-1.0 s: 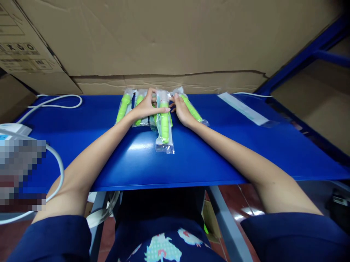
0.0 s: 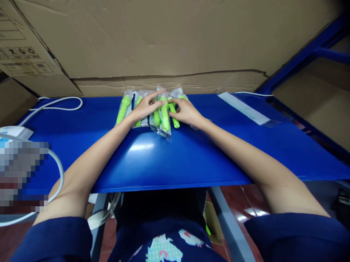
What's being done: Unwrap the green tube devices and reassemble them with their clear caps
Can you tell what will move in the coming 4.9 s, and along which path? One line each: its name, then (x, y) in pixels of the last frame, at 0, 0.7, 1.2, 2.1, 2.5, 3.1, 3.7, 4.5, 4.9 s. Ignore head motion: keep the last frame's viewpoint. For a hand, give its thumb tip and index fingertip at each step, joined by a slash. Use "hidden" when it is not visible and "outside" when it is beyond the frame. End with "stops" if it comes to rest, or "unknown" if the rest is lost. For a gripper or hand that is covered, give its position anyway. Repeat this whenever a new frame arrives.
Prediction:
green tube with clear cap: (173, 114) (188, 80) (223, 87) (240, 98) (237, 93) (192, 116) (205, 99) (211, 107) (209, 113)
clear plastic bag with paper insert: (245, 109) (245, 109) (245, 109) (245, 109) (252, 101) (193, 109) (181, 103) (174, 105) (176, 108)
left hand: (164, 102)/(168, 91) (164, 107)/(165, 104) (163, 107)/(165, 105) (163, 107)/(164, 105) (162, 107)/(164, 104) (162, 107)/(164, 97) (158, 106)/(166, 100) (145, 97)/(155, 84) (148, 95)/(152, 79)
right hand: (170, 113)/(166, 104) (187, 74)/(188, 74) (218, 78)/(218, 81) (221, 107)/(243, 101) (227, 102)/(233, 94) (195, 117)/(185, 114) (193, 106)/(201, 96) (197, 104)/(201, 102) (199, 112)/(200, 116)

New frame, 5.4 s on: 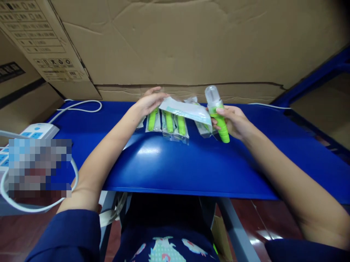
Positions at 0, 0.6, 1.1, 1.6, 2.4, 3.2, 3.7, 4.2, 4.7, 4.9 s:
green tube with clear cap: (218, 115) (211, 119) (224, 106) (201, 72) (199, 84) (185, 102) (183, 105) (180, 108) (176, 113) (170, 114)
clear plastic bag with paper insert: (185, 111) (184, 107) (177, 115) (168, 137) (159, 137) (165, 139) (167, 136) (166, 136) (164, 138) (161, 131)
left hand: (166, 96)/(162, 87) (171, 98)/(171, 94) (172, 103)/(168, 95) (180, 113)/(174, 116) (180, 118)/(178, 116) (185, 114)/(174, 119) (181, 109)/(181, 110) (182, 109)/(184, 107) (186, 108)/(185, 108) (181, 100)/(182, 103)
right hand: (214, 111)/(211, 115) (207, 117)/(202, 116) (226, 95)/(217, 99) (201, 63)/(203, 66) (199, 70)/(199, 79) (191, 81)/(196, 75) (193, 85)/(195, 77) (189, 86)/(192, 81) (183, 90)/(189, 88) (182, 87)/(187, 90)

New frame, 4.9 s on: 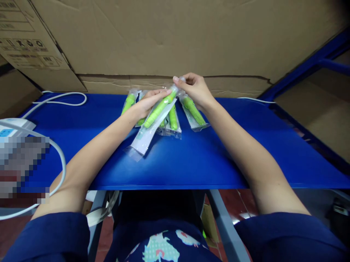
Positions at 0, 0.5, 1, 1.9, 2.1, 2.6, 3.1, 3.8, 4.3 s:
green tube with clear cap: (161, 108) (156, 114) (151, 120) (156, 117) (157, 113) (163, 107) (165, 109) (167, 115) (168, 120)
clear plastic bag with paper insert: (151, 125) (153, 122) (151, 122) (158, 117) (160, 111) (166, 103) (168, 105) (169, 113) (169, 122)
left hand: (172, 92)/(173, 96) (169, 88)/(168, 91) (167, 92)/(165, 88) (167, 76)/(165, 84) (169, 77)/(171, 88) (174, 111)/(176, 101) (175, 112)/(176, 100) (179, 107)/(177, 102) (167, 90)/(168, 84)
right hand: (173, 78)/(178, 82) (170, 81)/(169, 83) (170, 76)/(164, 82) (154, 110)/(166, 111) (156, 106)/(168, 106) (165, 89)/(172, 98) (168, 82)/(177, 95) (176, 72)/(176, 83) (169, 88)/(171, 84)

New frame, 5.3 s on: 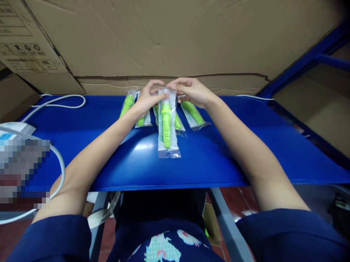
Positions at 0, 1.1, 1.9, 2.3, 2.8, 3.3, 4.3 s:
green tube with clear cap: (166, 122) (168, 122) (166, 120) (185, 103) (187, 112) stops
clear plastic bag with paper insert: (168, 123) (170, 124) (168, 121) (186, 103) (188, 113) stops
left hand: (169, 96)/(165, 86) (166, 86)/(165, 96) (166, 81)/(160, 95) (147, 69)/(158, 89) (145, 71)/(154, 89) (159, 101)/(156, 92) (179, 115)/(180, 109)
right hand: (167, 85)/(168, 87) (166, 93)/(167, 91) (164, 90)/(171, 91) (185, 75)/(189, 78) (184, 87)/(186, 83) (167, 99)/(171, 96) (213, 53)/(199, 49)

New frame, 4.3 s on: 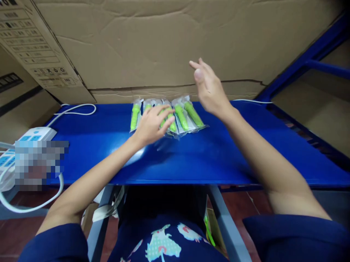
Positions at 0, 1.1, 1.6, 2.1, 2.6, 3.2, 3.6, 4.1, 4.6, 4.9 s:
green tube with clear cap: (135, 116) (135, 116) (135, 116) (135, 116) (135, 116) (136, 114) (129, 115) (152, 104) (171, 115) (168, 113)
clear plastic bag with paper insert: (136, 116) (136, 116) (136, 116) (136, 116) (136, 116) (137, 115) (129, 117) (153, 105) (172, 119) (169, 117)
left hand: (172, 119)/(175, 114) (160, 201)/(153, 193) (155, 205)/(145, 195) (153, 207)/(145, 194) (161, 213)/(163, 204) (140, 113)/(129, 104) (129, 119)/(124, 103) (148, 101)/(145, 99) (143, 102)/(141, 105) (140, 105)/(138, 102)
right hand: (195, 70)/(187, 65) (167, 206)/(170, 196) (167, 209)/(169, 196) (171, 211)/(171, 195) (164, 225)/(158, 212) (153, 109)/(152, 108) (144, 103)/(141, 106) (145, 116)/(154, 92) (179, 125)/(161, 114) (179, 125)/(164, 117)

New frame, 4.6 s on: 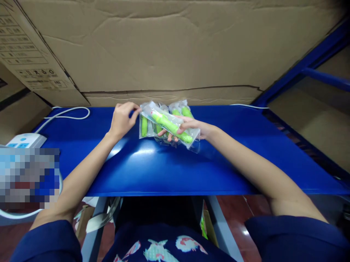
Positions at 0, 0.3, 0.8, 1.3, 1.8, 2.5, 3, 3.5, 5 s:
green tube with clear cap: (168, 124) (165, 123) (167, 127) (109, 118) (116, 123) (109, 120) stops
green tube with clear cap: (144, 124) (144, 124) (144, 124) (144, 124) (144, 124) (143, 122) (138, 122) (167, 123) hidden
clear plastic bag with paper insert: (170, 126) (166, 124) (168, 127) (216, 115) (218, 122) stops
clear plastic bag with paper insert: (145, 125) (145, 125) (145, 125) (145, 125) (145, 125) (142, 123) (138, 123) (166, 123) (216, 120)
left hand: (139, 108)/(137, 111) (136, 111)/(134, 108) (138, 123)/(141, 121) (80, 90)/(103, 104) (128, 109)/(123, 104) (147, 106)/(150, 103) unknown
right hand: (177, 135)/(158, 121) (176, 134)/(161, 124) (181, 134)/(160, 126) (222, 126)/(217, 122) (216, 119)/(217, 111) (144, 133)/(150, 130) (140, 132)/(145, 129) (177, 133)/(178, 130) (166, 131)/(166, 128)

